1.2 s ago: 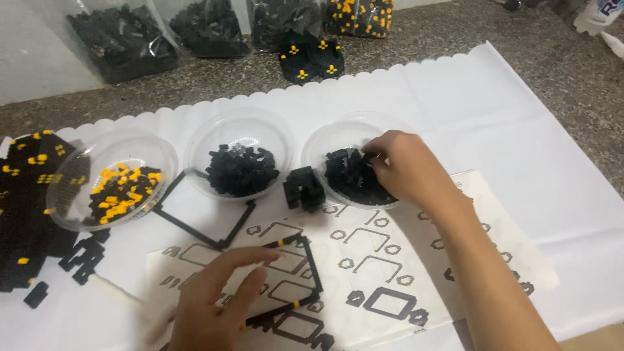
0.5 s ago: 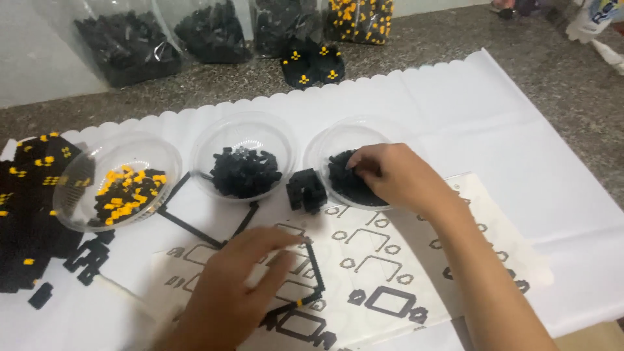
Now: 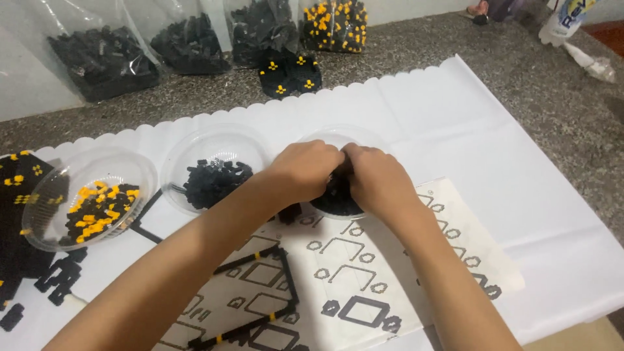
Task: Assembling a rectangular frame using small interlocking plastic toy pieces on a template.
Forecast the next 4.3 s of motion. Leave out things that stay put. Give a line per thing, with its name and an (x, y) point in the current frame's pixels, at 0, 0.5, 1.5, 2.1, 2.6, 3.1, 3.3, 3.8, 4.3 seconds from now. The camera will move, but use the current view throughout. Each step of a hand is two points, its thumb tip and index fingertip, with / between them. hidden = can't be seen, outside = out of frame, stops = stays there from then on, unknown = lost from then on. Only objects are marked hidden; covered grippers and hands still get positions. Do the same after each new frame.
black brick frame with yellow accents: (246, 296) (246, 296) (213, 307) (236, 346) (240, 345) (229, 350) outside stops
small black brick: hidden (327, 169) hidden hidden (194, 297) (191, 295) (189, 292) (197, 294) (200, 294)
left hand: (323, 171)/(325, 173) (319, 169)/(325, 160) (151, 294)/(157, 281) (171, 291)/(182, 278) (191, 307)/(194, 287) (188, 298)/(188, 297) (193, 294)/(190, 292) (200, 300)/(196, 295) (203, 300)/(198, 292)
right hand: (355, 177)/(350, 165) (340, 170)/(332, 153) (207, 319)/(182, 285) (229, 308)/(217, 274) (229, 299)/(216, 277) (225, 303)/(207, 276) (223, 305)/(207, 277) (226, 305)/(215, 281) (226, 305)/(214, 280)

